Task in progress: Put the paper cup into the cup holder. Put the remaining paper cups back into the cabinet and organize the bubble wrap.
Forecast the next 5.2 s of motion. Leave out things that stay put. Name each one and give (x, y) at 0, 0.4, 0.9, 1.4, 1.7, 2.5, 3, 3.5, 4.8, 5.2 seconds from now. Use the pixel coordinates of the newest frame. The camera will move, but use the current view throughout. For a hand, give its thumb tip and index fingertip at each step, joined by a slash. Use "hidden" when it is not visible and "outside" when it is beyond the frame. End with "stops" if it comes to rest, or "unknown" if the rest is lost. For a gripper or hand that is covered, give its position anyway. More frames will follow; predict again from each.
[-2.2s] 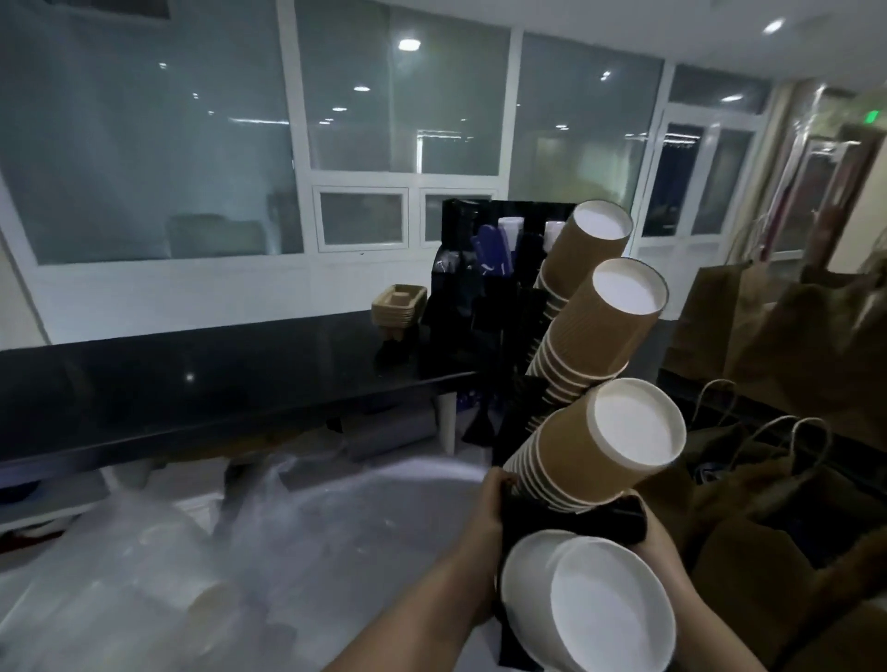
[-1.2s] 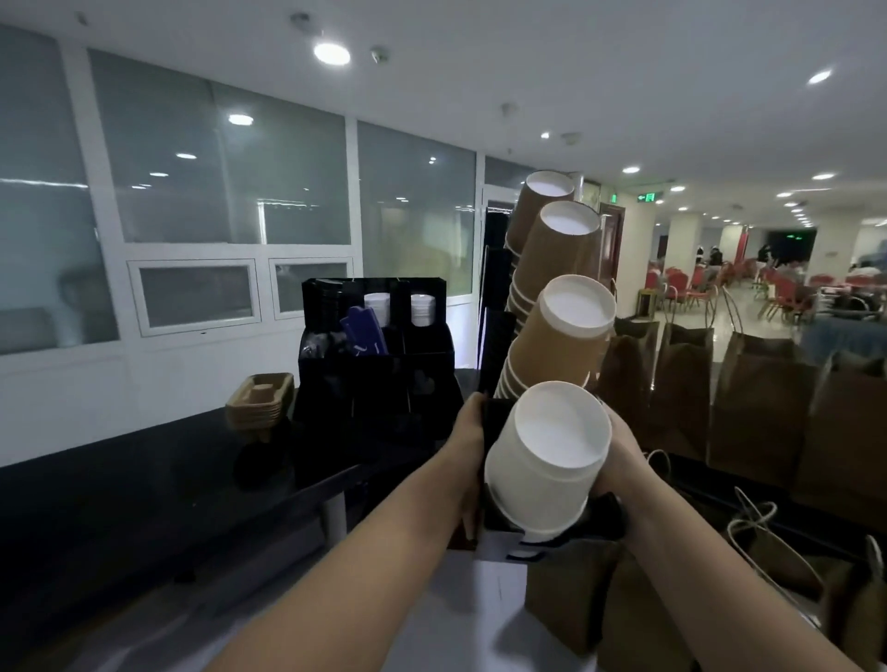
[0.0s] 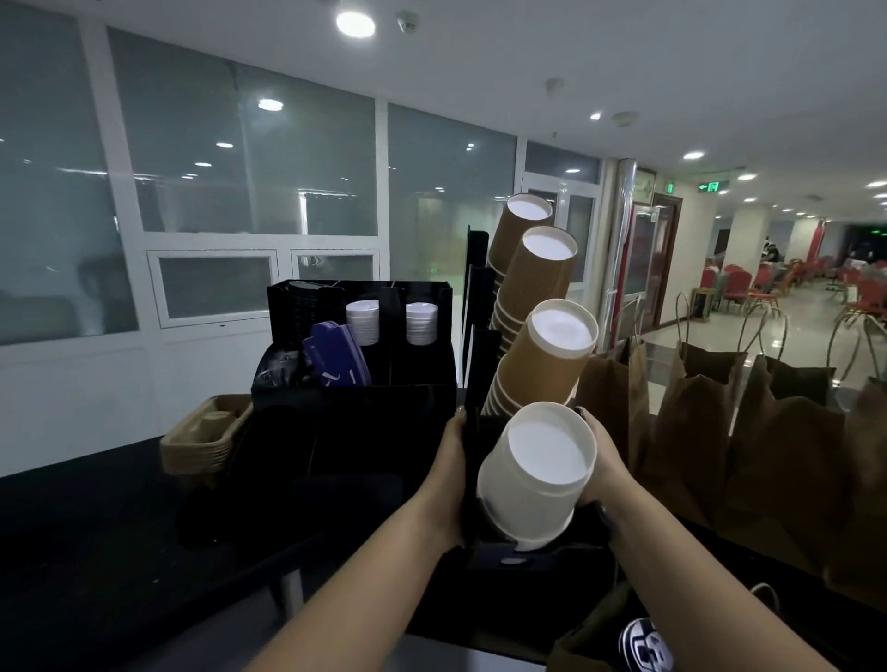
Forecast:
black cup holder with paper cups: (534, 388) (528, 383) (522, 377) (515, 359) (512, 354) (531, 345) hidden hidden hidden hidden

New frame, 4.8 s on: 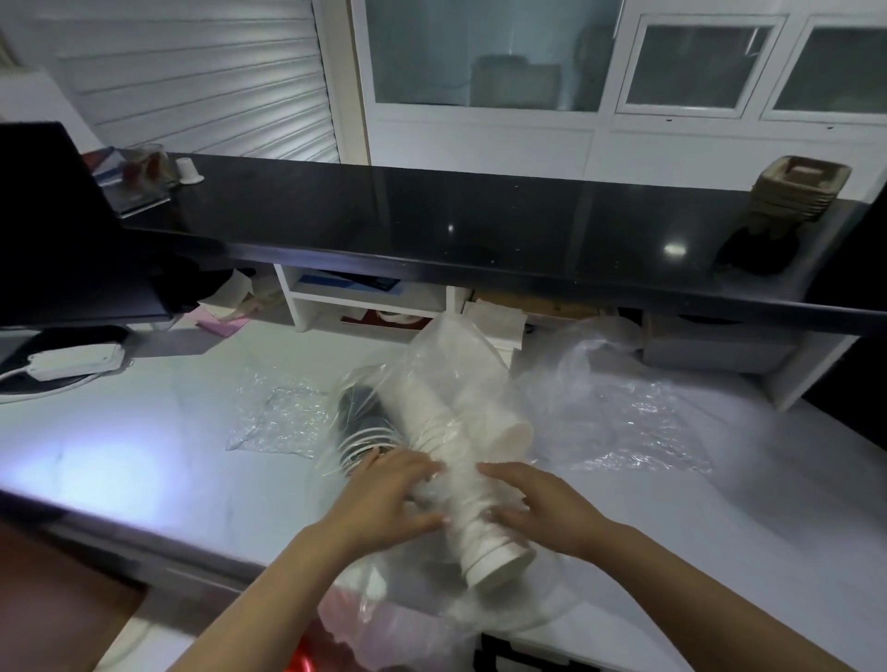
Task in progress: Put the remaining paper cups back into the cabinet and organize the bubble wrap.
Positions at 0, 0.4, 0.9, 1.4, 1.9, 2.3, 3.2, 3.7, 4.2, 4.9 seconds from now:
plastic bag of stacked paper cups: (441, 457) (456, 460) (460, 459) (461, 470) (452, 446) (412, 349) (433, 312) (475, 352) (476, 385) (479, 392)
left hand: (455, 520)/(446, 463) (468, 554)/(450, 443) (436, 560)/(394, 517) (412, 617)/(411, 638) (401, 421)/(367, 476) (301, 292)/(296, 287) (342, 77)/(337, 91) (436, 78)/(457, 123) (457, 107)/(485, 159) (469, 184)/(515, 211)
right hand: (480, 511)/(474, 464) (594, 430)/(578, 422) (577, 522)/(582, 443) (617, 413)/(587, 406) (577, 332)/(578, 326) (589, 145)/(591, 154) (616, 51)/(600, 75) (437, 156)/(432, 169) (412, 194)/(435, 189) (522, 140)/(539, 133)

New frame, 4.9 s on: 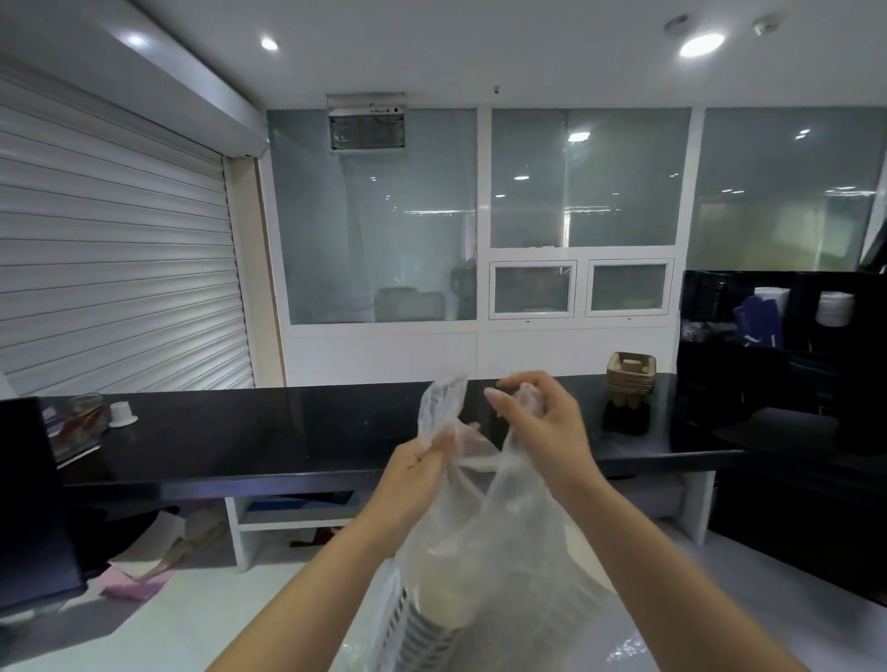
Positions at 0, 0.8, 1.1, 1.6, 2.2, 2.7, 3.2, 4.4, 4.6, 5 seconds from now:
plastic bag of stacked paper cups: (492, 582) (477, 583) (476, 580) (483, 579) (461, 571) (441, 587) (448, 577) (446, 582) (442, 587) (442, 597)
left hand: (455, 421)/(484, 432) (438, 419)/(469, 426) (476, 437)/(485, 417) (468, 433)/(472, 444) (467, 459)/(474, 464) (452, 460)/(464, 445) (474, 494)/(489, 489) (429, 425)/(455, 432) (438, 435)/(465, 431) (442, 417)/(481, 434)
right hand: (486, 394)/(494, 389) (483, 424)/(471, 429) (479, 427)/(463, 434) (512, 386)/(492, 387) (469, 418)/(440, 408) (430, 417)/(384, 393) (431, 415)/(381, 413) (468, 417)/(452, 406) (471, 422)/(461, 408) (482, 428)/(483, 423)

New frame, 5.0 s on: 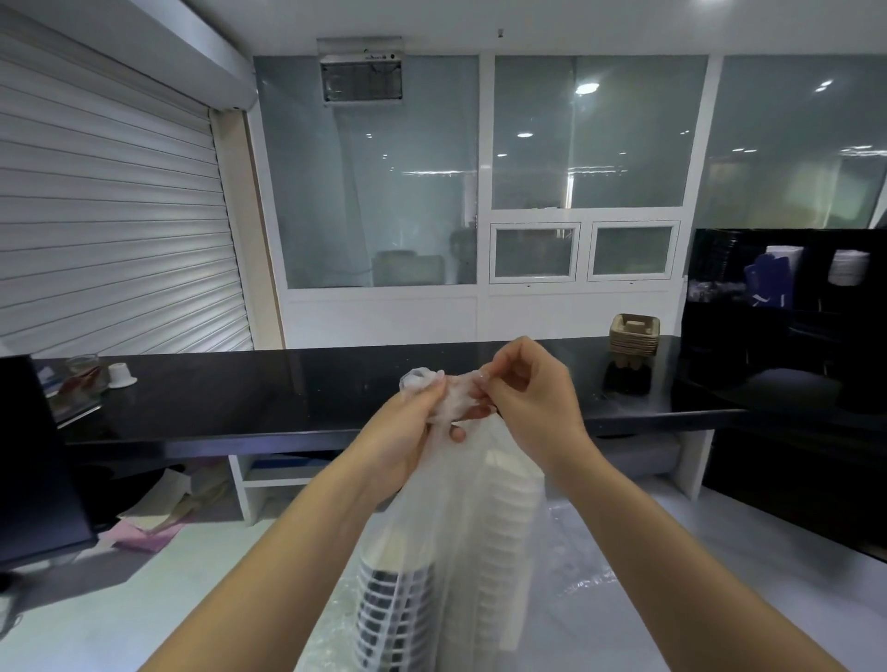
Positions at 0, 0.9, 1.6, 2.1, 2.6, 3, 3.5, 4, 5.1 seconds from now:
plastic bag of stacked paper cups: (448, 547) (440, 565) (438, 558) (439, 547) (438, 539) (439, 550) (440, 568) (424, 569) outside
left hand: (447, 373)/(488, 390) (459, 437)/(466, 416) (438, 428)/(439, 414) (431, 432)/(432, 408) (450, 431)/(442, 395) (429, 445)/(442, 392) (425, 468)/(435, 456) (407, 479)/(412, 503) outside
right hand: (488, 384)/(491, 378) (457, 437)/(439, 398) (455, 417)/(428, 425) (451, 426)/(435, 431) (438, 403)/(418, 425) (448, 407)/(439, 432) (467, 425)/(466, 450) (491, 413)/(479, 432) (565, 583)/(589, 560)

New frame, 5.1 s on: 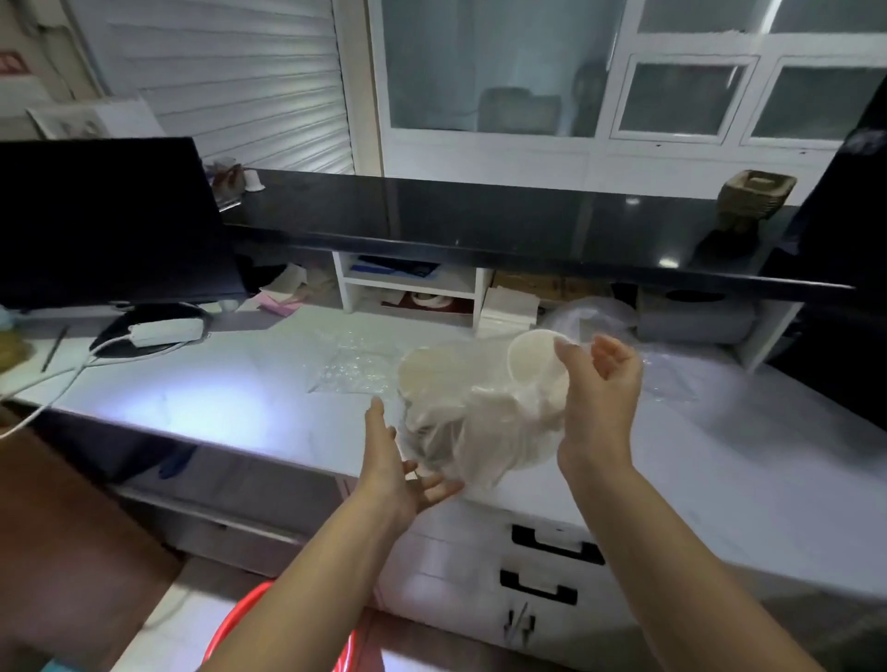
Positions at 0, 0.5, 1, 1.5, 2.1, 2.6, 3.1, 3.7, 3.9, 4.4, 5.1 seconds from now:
plastic bag of stacked paper cups: (482, 405) (460, 531) (295, 600) (104, 653) (207, 530) (293, 506) (306, 511) (245, 543) (205, 564) hidden hidden
left hand: (387, 396)/(415, 420) (372, 449)/(432, 472) (304, 541)/(338, 543) (130, 621)/(147, 612) (214, 521)/(226, 532) (298, 508)/(294, 513) (306, 503)/(308, 500) (259, 518)/(263, 530) (284, 480)/(296, 489) (540, 409)/(551, 421) (584, 357)/(583, 346)
right hand: (561, 341)/(589, 337) (506, 500)/(494, 510) (335, 594)/(375, 546) (144, 660)/(193, 612) (232, 543)/(260, 518) (308, 511)/(331, 492) (323, 492)/(337, 479) (276, 507)/(269, 503) (297, 467)/(280, 467) (554, 412)/(536, 407) (649, 370)/(634, 371)

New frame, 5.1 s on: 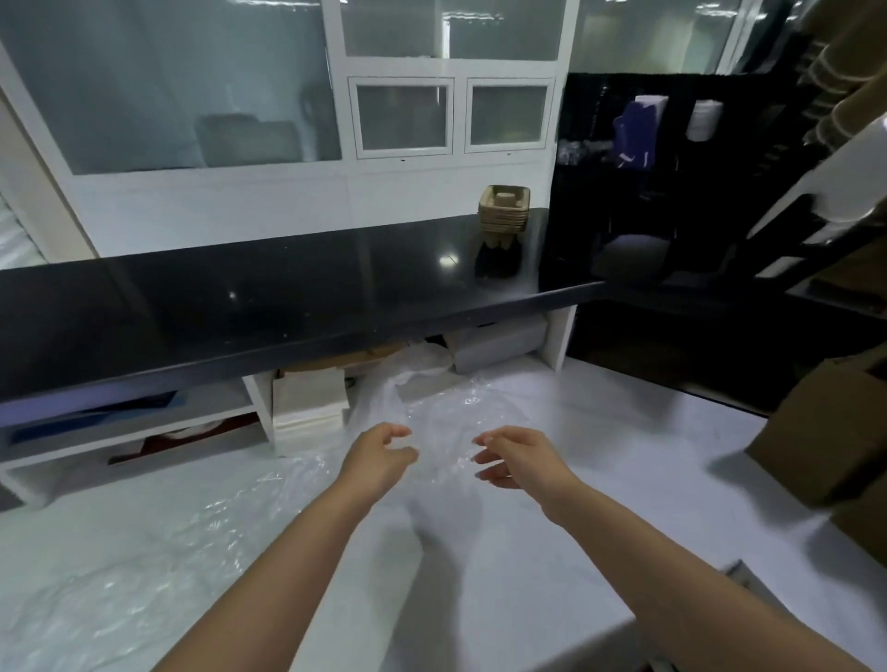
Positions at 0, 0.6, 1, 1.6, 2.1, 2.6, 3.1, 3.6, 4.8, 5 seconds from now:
empty translucent plastic wrap bag: (413, 402) (413, 402) (428, 447) (439, 410) (445, 435) (443, 453) (439, 456) (455, 463) (429, 470) (442, 458)
left hand: (417, 447)/(411, 429) (374, 502)/(390, 478) (372, 481)/(404, 459) (383, 423)/(384, 418) (323, 418)/(322, 392) (425, 469)/(396, 438) (397, 474)/(356, 439) (355, 470)/(318, 468) (465, 460)/(503, 513) (443, 455)/(464, 464)
right hand: (489, 441)/(475, 447) (423, 432)/(429, 437) (436, 414)/(435, 412) (486, 405)/(496, 381) (549, 429)/(582, 409) (476, 461)/(479, 435) (525, 422)/(528, 410) (557, 440)/(570, 442) (549, 412)/(552, 409) (563, 423)/(565, 419)

